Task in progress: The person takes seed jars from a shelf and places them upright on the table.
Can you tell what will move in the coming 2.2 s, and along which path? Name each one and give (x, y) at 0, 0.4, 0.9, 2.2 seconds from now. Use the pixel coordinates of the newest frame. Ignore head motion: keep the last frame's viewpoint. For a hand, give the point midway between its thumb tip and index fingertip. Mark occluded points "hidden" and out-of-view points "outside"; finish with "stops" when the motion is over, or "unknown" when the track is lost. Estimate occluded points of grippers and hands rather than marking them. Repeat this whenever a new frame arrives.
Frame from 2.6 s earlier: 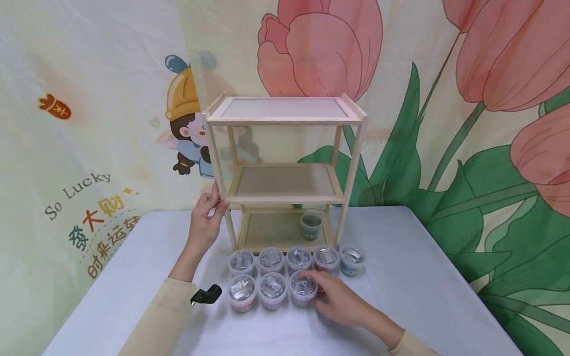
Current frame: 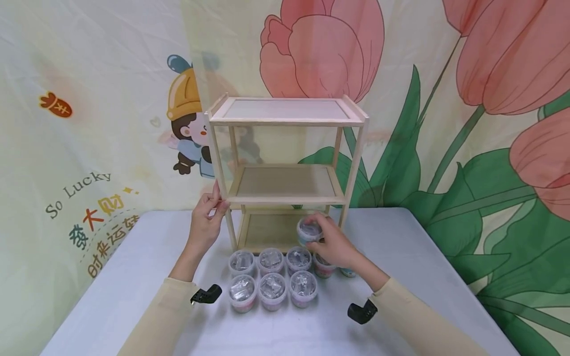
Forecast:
clear seed jar with teal label: (309, 232) (329, 247) (339, 271) (336, 289)
right hand: (304, 234) (324, 251) (333, 278) (331, 296)

